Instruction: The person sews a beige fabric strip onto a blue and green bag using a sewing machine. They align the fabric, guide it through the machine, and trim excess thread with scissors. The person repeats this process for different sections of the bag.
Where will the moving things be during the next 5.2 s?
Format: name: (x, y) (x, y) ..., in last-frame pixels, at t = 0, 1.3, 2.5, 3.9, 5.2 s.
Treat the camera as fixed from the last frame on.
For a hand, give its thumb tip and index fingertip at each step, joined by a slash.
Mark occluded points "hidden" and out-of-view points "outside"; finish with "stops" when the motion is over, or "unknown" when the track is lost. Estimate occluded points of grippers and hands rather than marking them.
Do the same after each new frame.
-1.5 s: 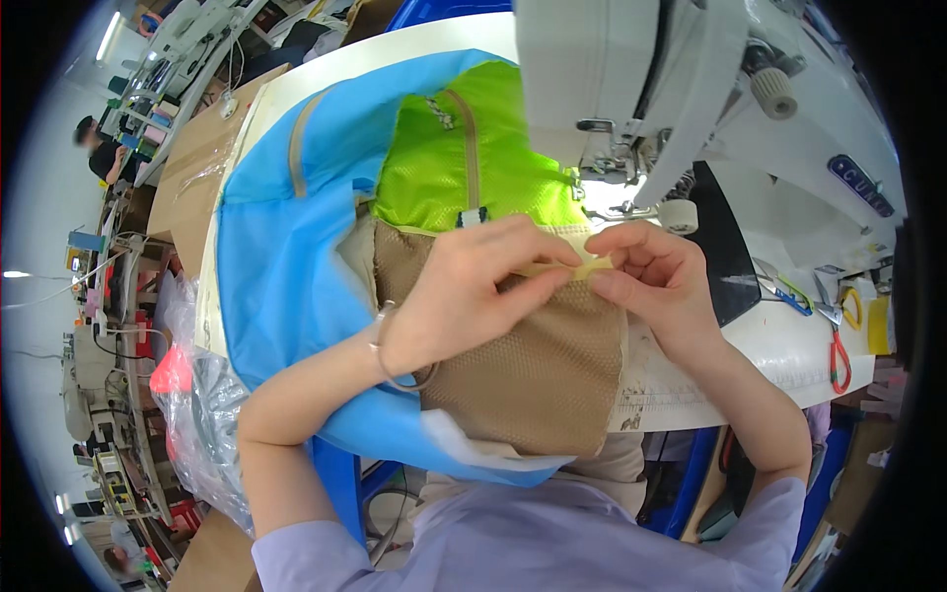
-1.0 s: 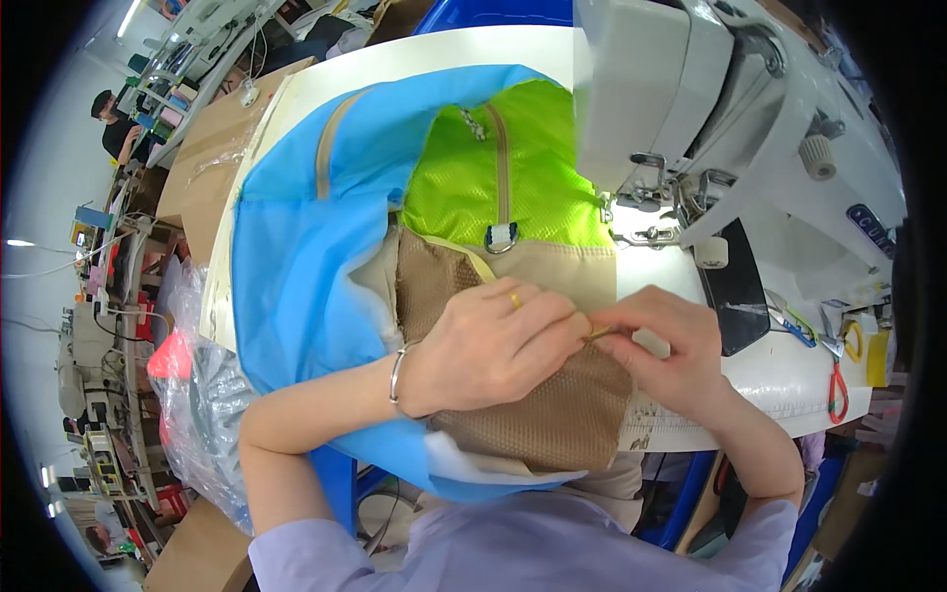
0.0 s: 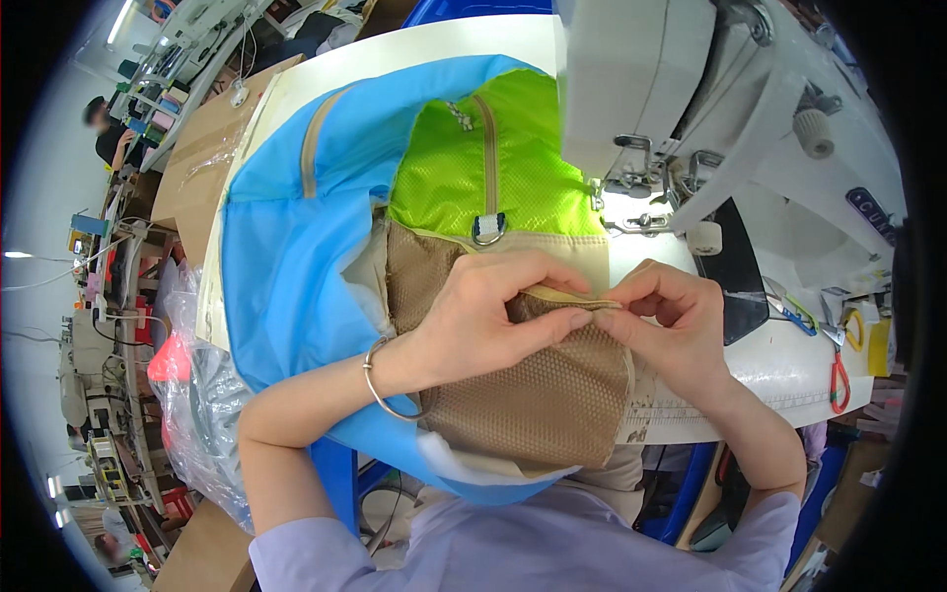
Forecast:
blue, green and beige fabric bag: (414, 274) (408, 279) (423, 278) (414, 273) (394, 278)
left hand: (569, 315)/(578, 295) (539, 230)/(539, 219) (530, 233)/(531, 220) (556, 269)/(574, 227) (548, 252)/(548, 212)
right hand: (601, 315)/(600, 303) (590, 347)/(595, 313) (538, 410)/(529, 367) (540, 407)/(530, 365) (599, 303)/(613, 248)

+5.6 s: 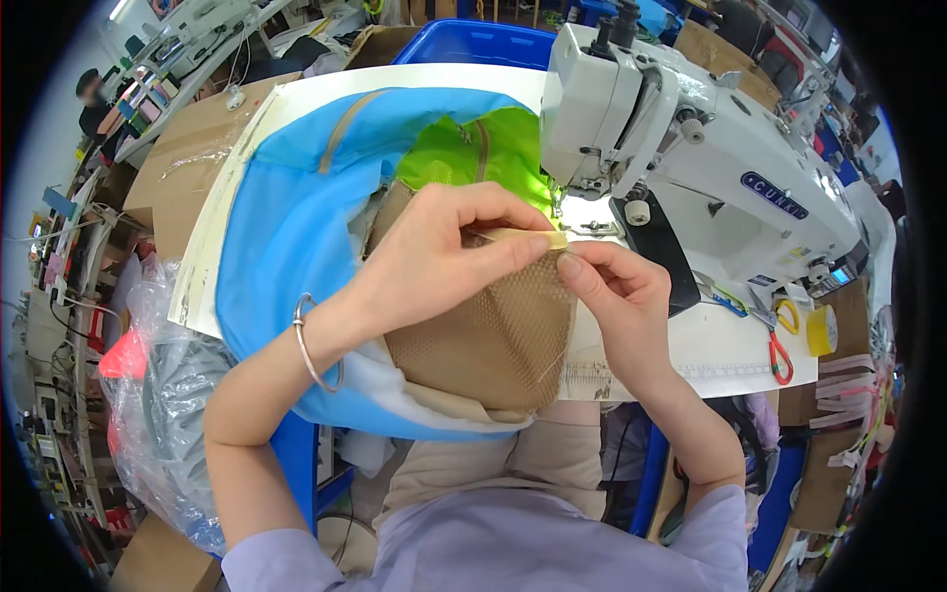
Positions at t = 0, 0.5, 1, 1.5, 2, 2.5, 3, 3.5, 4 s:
blue, green and beige fabric bag: (385, 259) (430, 263) (430, 252) (428, 263) (408, 264) (423, 270) (432, 275) (436, 279) (467, 294)
scissors with red and yellow handles: (772, 326) (772, 326) (767, 318) (768, 328) (794, 385) (794, 373) (805, 371) (813, 375) (788, 382)
blue and green thread snips: (721, 297) (721, 297) (721, 297) (721, 297) (763, 321) (759, 317) (752, 311) stops
left hand: (538, 253)/(540, 235) (518, 261)/(521, 254) (505, 244)/(512, 239) (493, 229)/(502, 227) (518, 231)/(520, 231) (512, 233)/(518, 231) (490, 219)/(495, 216) (492, 216)/(497, 206) (686, 348)/(688, 320)
right hand: (563, 267)/(553, 248) (707, 319)/(705, 294) (764, 339)/(767, 306) (774, 355)/(774, 307) (784, 400)/(797, 373) (788, 387)/(806, 357) (797, 383)/(820, 357) (805, 383)/(826, 353) (772, 392)/(796, 362)

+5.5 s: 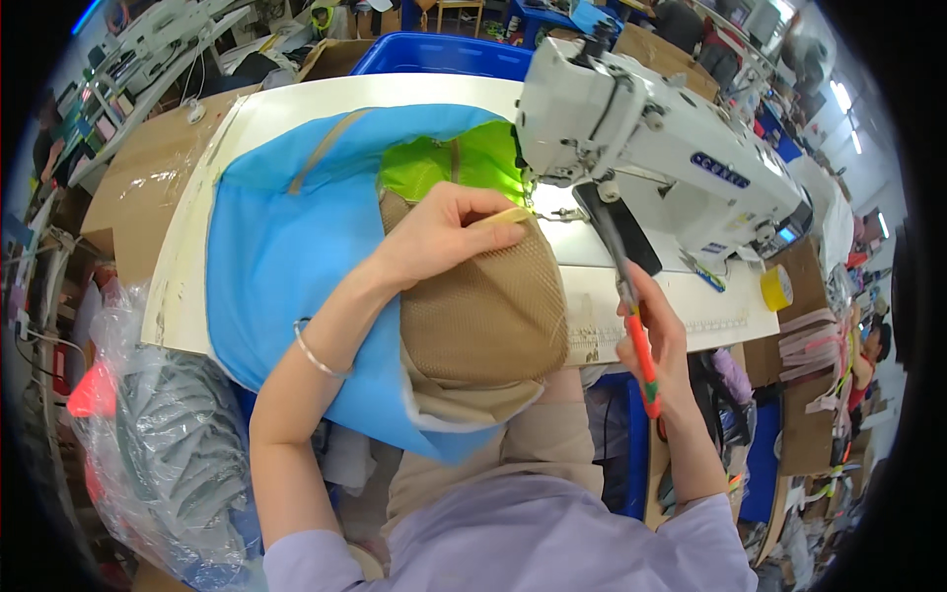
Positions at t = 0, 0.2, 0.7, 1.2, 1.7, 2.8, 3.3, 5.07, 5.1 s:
blue, green and beige fabric bag: (385, 274) (368, 274) (368, 274) (366, 272) (368, 271) (376, 270) (385, 265) (421, 233) (421, 233)
scissors with red and yellow handles: (632, 308) (596, 296) (589, 298) (591, 304) (587, 293) (609, 323) (709, 297) (691, 278) (691, 278)
left hand: (518, 237)/(523, 236) (526, 243)/(535, 234) (529, 239)/(532, 234) (530, 239)/(532, 244) (535, 248)/(539, 248) (535, 259)/(541, 259) (488, 220)/(492, 211) (524, 249)/(524, 236) (523, 249)/(523, 235)
right hand: (603, 348)/(620, 268) (583, 340)/(598, 254) (572, 338)/(593, 259) (572, 344)/(590, 271) (567, 337)/(588, 253) (577, 347)/(611, 275) (703, 314)/(716, 286) (540, 257)/(541, 252) (540, 256)/(540, 253)

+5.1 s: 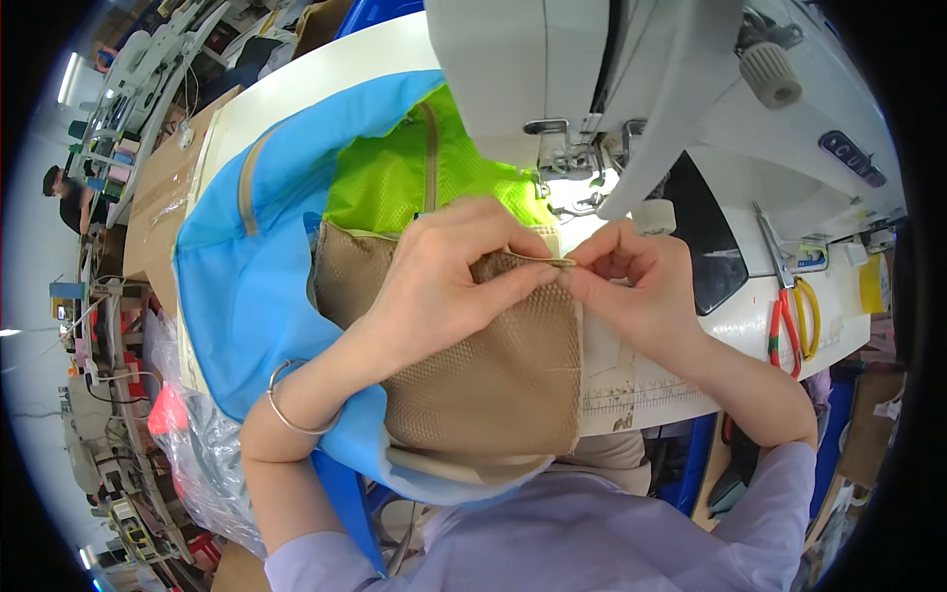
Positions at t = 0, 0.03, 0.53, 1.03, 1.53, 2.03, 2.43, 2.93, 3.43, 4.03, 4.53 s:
blue, green and beige fabric bag: (370, 289) (369, 288) (367, 297) (368, 302) (366, 305) (366, 305) (364, 302) (359, 294) (360, 275) stops
left hand: (534, 275)/(534, 253) (533, 275)/(533, 250) (508, 229)/(503, 220) (507, 220)/(496, 212) (508, 226)/(500, 221) (508, 234)/(526, 216) (485, 265)/(534, 233) (496, 268)/(542, 225) (503, 246)/(532, 208) (501, 243)/(529, 222) (503, 234)/(526, 219)
right hand: (562, 279)/(566, 268) (563, 277)/(566, 268) (551, 377)/(546, 350) (539, 383)/(541, 368) (541, 398)/(543, 377) (544, 398)/(544, 377) (541, 409)/(551, 390) (562, 370)/(561, 363) (573, 340)/(563, 324) (570, 344)/(567, 332) (570, 336)/(565, 323)

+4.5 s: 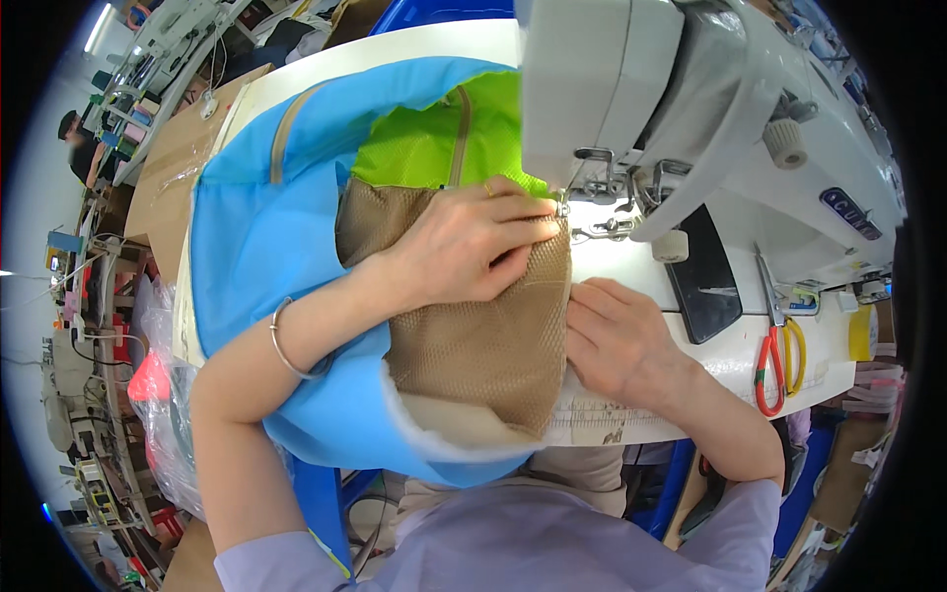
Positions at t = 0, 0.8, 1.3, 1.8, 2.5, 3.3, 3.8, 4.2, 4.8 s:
blue, green and beige fabric bag: (377, 266) (371, 272) (360, 293) (260, 475) (378, 359) (401, 357) (416, 355) (408, 348) (405, 343)
left hand: (520, 245)/(544, 233) (509, 230)/(543, 212) (212, 307)/(215, 292) (60, 447)/(50, 393) (472, 299)/(491, 237) (487, 328)/(518, 325) (477, 312)/(500, 308) (499, 375)/(534, 339) (492, 367)/(537, 344)
right hand: (572, 349)/(569, 335) (569, 327)/(563, 311) (556, 391)/(566, 363) (444, 524)/(434, 526) (470, 544)/(466, 535) (466, 556)/(452, 543) (526, 422)/(529, 386) (532, 444)/(530, 417) (537, 441)/(537, 415)

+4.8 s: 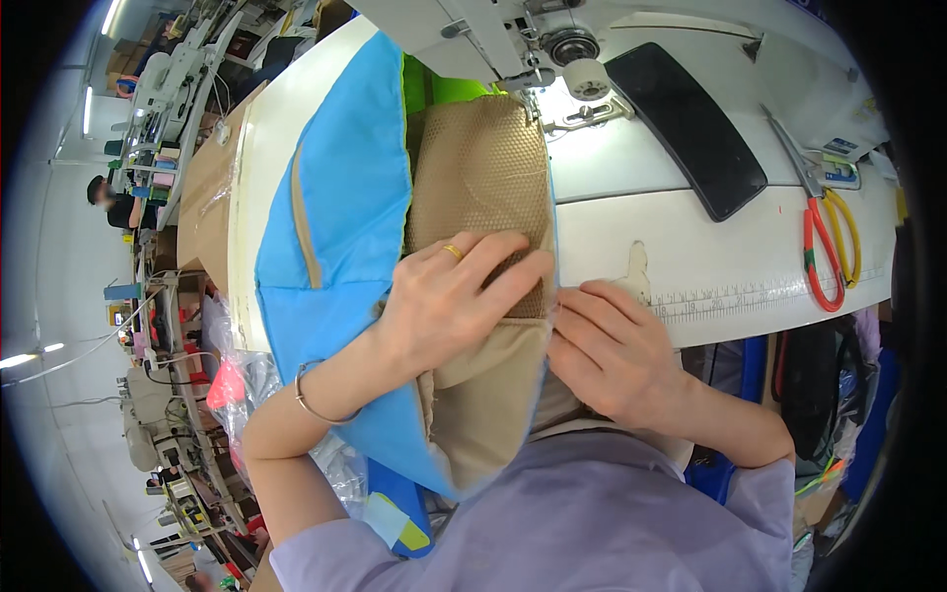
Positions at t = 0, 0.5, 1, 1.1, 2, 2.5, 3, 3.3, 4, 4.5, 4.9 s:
blue, green and beige fabric bag: (407, 274) (403, 266) (397, 259) (400, 257) (398, 239) (394, 204) (392, 188) (388, 192) (391, 207) (390, 215) (386, 198)
left hand: (503, 286)/(538, 251) (518, 270)/(533, 240) (507, 275)/(538, 229) (516, 275)/(545, 232) (518, 230)/(546, 188) (510, 170)/(532, 136) (497, 156)/(520, 128) (489, 213)/(515, 189) (481, 216)/(515, 190) (479, 217)/(521, 184) (493, 210)/(525, 176)
right hand: (564, 360)/(555, 329) (560, 337)/(545, 299) (577, 334)/(563, 305) (587, 333)/(569, 303) (595, 290)/(572, 262) (582, 230)/(566, 206) (570, 197)/(560, 178) (569, 259)/(554, 225) (548, 319)/(548, 302) (551, 327)/(558, 310) (560, 310)/(551, 290)

